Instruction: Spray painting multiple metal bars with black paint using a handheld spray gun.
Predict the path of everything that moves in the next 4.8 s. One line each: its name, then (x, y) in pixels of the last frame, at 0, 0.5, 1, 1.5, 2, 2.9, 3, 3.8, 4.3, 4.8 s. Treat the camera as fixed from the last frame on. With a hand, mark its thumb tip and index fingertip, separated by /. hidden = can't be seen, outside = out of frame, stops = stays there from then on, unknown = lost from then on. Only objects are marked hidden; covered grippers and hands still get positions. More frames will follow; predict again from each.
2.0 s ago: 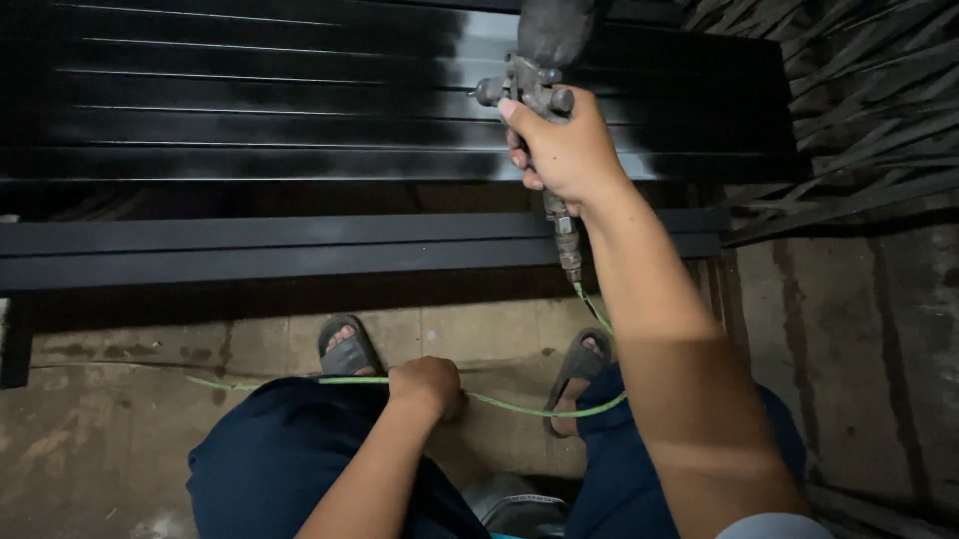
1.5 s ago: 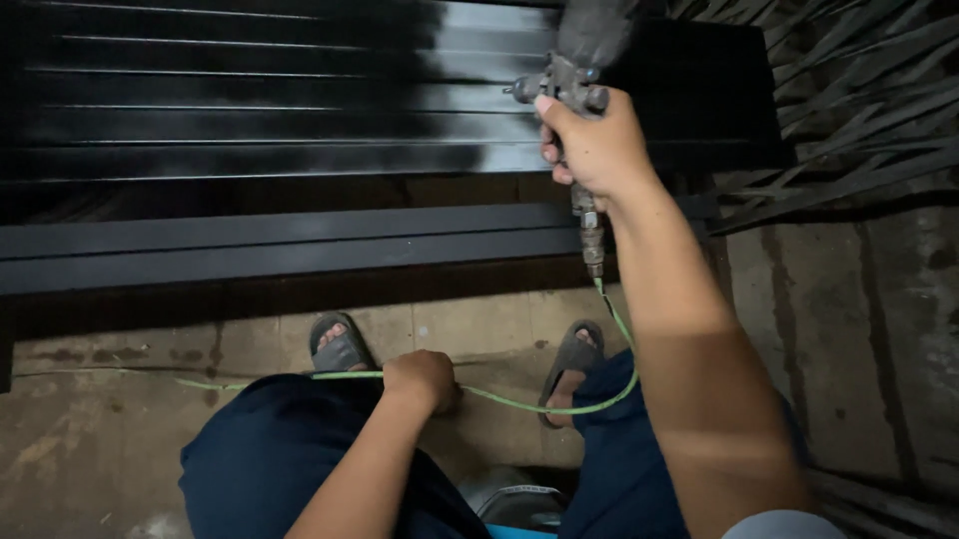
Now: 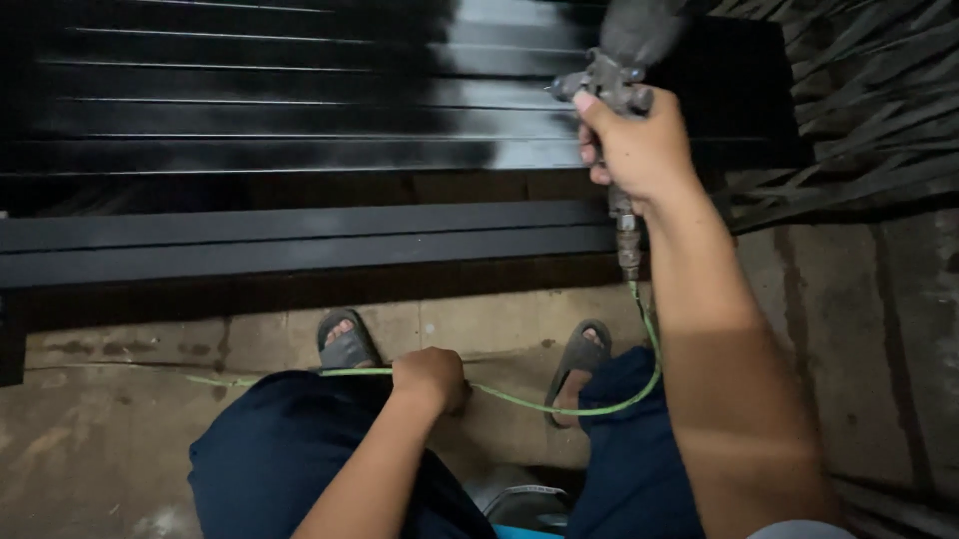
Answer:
metal spray gun with paint cup: (614, 85) (533, 62) (556, 55) (637, 66) (702, 74) (650, 60) (634, 55) (595, 55) (681, 73) (720, 57)
green air hose: (512, 400) (505, 392) (509, 394) (515, 400) (517, 400) (525, 402) (523, 399) (527, 399) stops
left hand: (449, 391)/(445, 401) (457, 386)/(448, 391) (459, 383)/(450, 387) (463, 386)/(447, 389) (456, 389)/(446, 391) (470, 388)/(449, 389) (467, 386)/(450, 392) (466, 386)/(451, 388) (466, 384)/(447, 382) (468, 385)/(449, 392)
right hand: (581, 95)/(587, 117) (501, 77)/(506, 99) (524, 71)/(535, 88) (605, 77)/(608, 92) (672, 82)/(667, 91) (615, 75)/(623, 96) (599, 69)/(607, 86) (561, 70)/(580, 87) (645, 86)/(647, 101) (683, 67)/(689, 83)

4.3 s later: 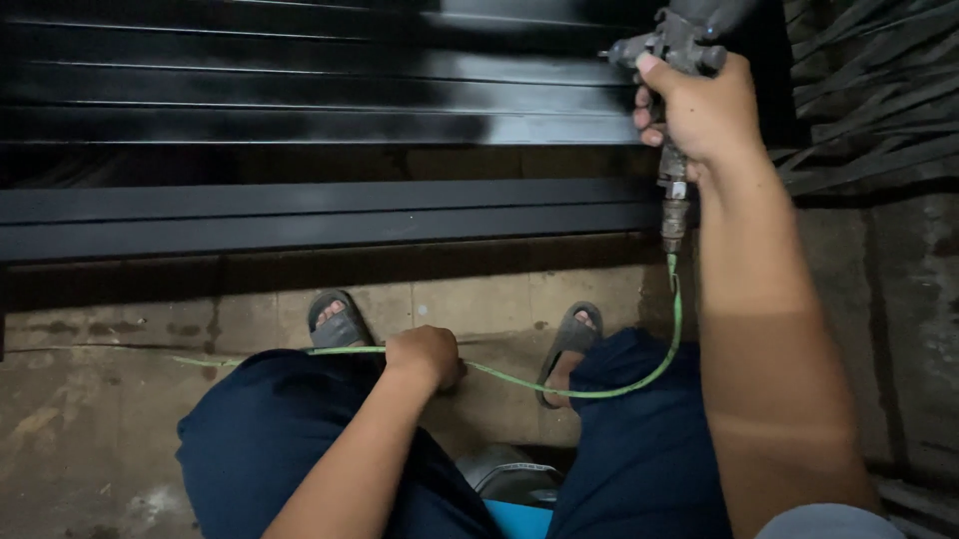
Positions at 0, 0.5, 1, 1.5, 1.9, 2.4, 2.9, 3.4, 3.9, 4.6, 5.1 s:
metal spray gun with paint cup: (682, 45) (722, 28) (638, 4) outside (566, 27) (620, 30) (673, 31) (723, 37) (681, 57) (608, 49) (669, 48)
green air hose: (521, 382) (526, 379) (529, 374) (526, 369) (525, 365) (530, 369) (536, 369) (544, 371) (538, 365) (533, 360) (542, 367)
right hand: (644, 59)/(647, 74) (684, 39)/(689, 56) (600, 17)/(608, 47) outside/(539, 1) outside/(520, 2) outside/(582, 0) (645, 3)/(647, 9) (692, 3)/(697, 14) outside/(631, 4) outside/(557, 14) outside/(626, 11)

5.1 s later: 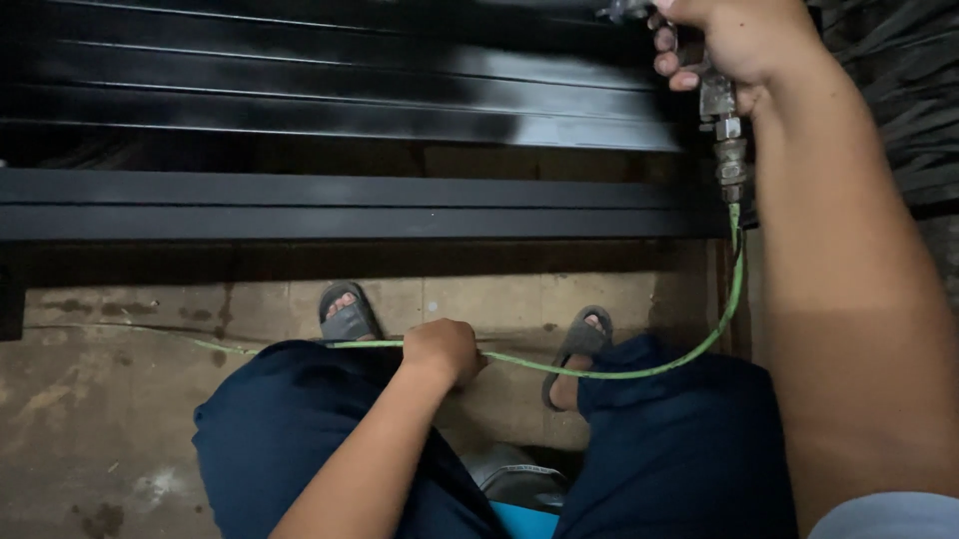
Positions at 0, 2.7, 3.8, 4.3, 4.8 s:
metal spray gun with paint cup: (707, 52) (706, 48) (745, 54) (711, 49) (675, 44)
right hand: (665, 1)/(665, 13) outside outside unknown

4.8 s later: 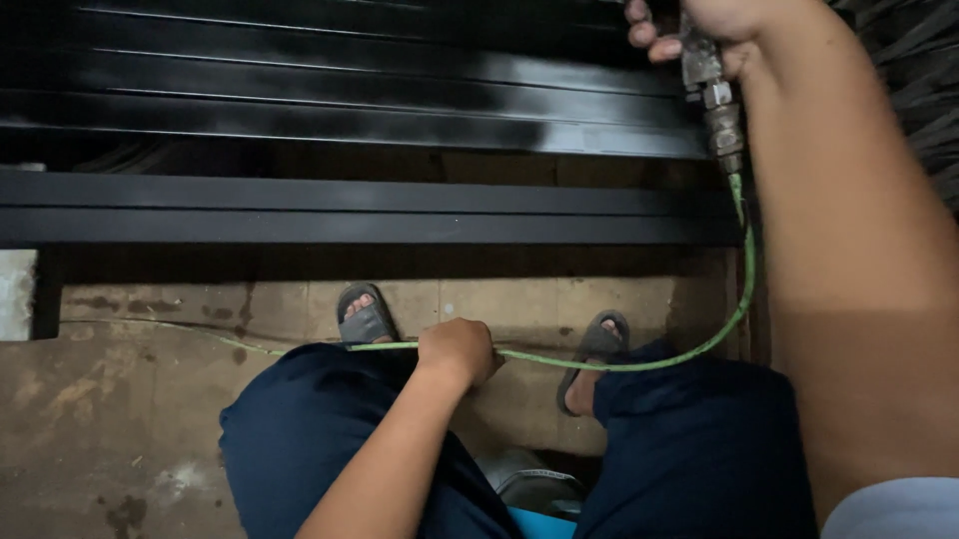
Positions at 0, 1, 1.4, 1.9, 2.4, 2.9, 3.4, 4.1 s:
metal spray gun with paint cup: (700, 52) outside outside outside outside outside outside outside

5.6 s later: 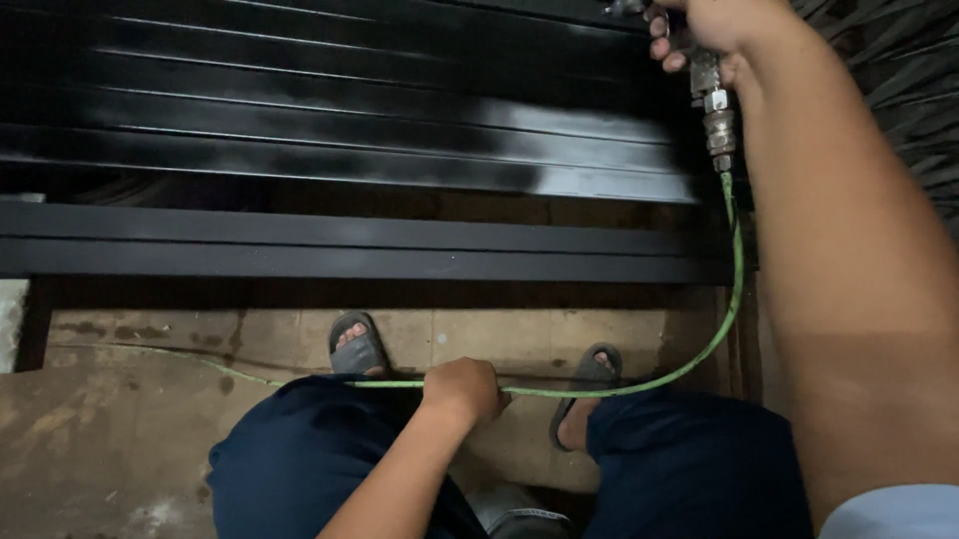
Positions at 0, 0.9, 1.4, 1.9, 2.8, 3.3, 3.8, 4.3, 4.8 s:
metal spray gun with paint cup: (689, 30) (731, 37) (699, 50) (731, 33) (813, 205) (768, 187) (761, 187) (707, 187) (626, 186)
green air hose: (577, 394) (582, 396) (581, 394) (584, 402) (517, 426) (521, 423) (519, 423) (512, 419) (505, 421)
left hand: (513, 396)/(482, 403) (512, 395)/(482, 397) (514, 397)/(479, 410) (511, 396)/(482, 404) (445, 391)/(448, 397) (458, 396)/(451, 395) (457, 396)/(447, 398) (453, 392)/(442, 393) (444, 395)/(435, 398)
right hand: outside/(653, 10) (704, 1)/(695, 19) outside/(636, 16) (700, 16)/(697, 31) (777, 193)/(772, 210) (730, 188)/(718, 201) (730, 183)/(713, 207) (664, 190)/(657, 230) (587, 194)/(587, 231)

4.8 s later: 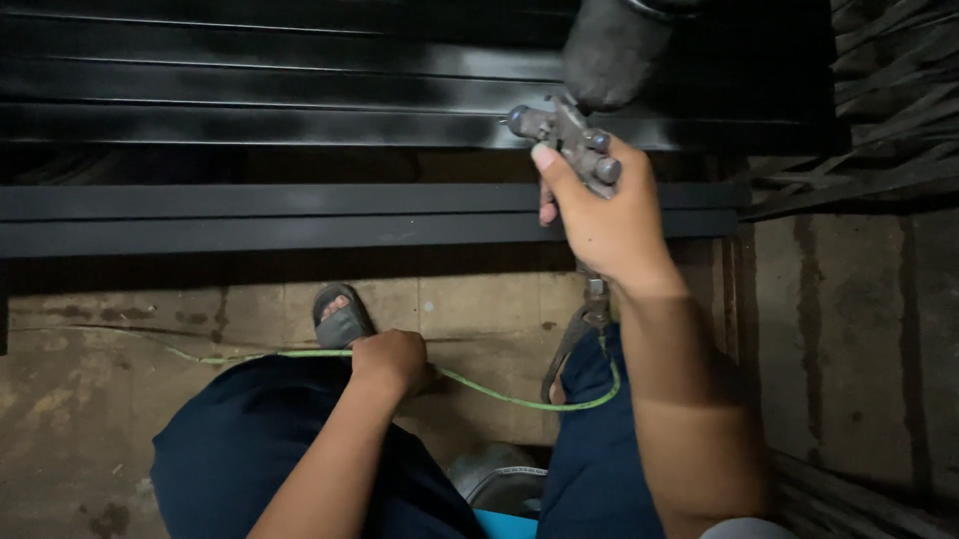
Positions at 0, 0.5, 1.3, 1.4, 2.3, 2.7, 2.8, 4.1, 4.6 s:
metal spray gun with paint cup: (577, 135) (536, 128) (695, 143) (727, 146) (695, 130) (624, 127) (610, 126) (522, 121) (584, 120)
green air hose: (479, 388) (464, 387) (497, 393) (495, 394) (480, 390) (472, 391) (467, 391) (460, 387) (469, 385)
left hand: (416, 365)/(409, 368) (398, 370)/(393, 376) (447, 371)/(434, 368) (432, 367)/(423, 366) (414, 365)/(406, 365) (410, 371)/(403, 369) (406, 370)/(399, 368) (406, 371)/(392, 374) (424, 368)/(406, 367)
right hand: (537, 146)/(538, 187) (505, 140)/(507, 175) (656, 141)/(640, 188) (691, 143)/(672, 183) (658, 129)/(642, 171) (584, 133)/(582, 182) (571, 134)/(568, 179) (488, 136)/(491, 182) (551, 129)/(547, 175)

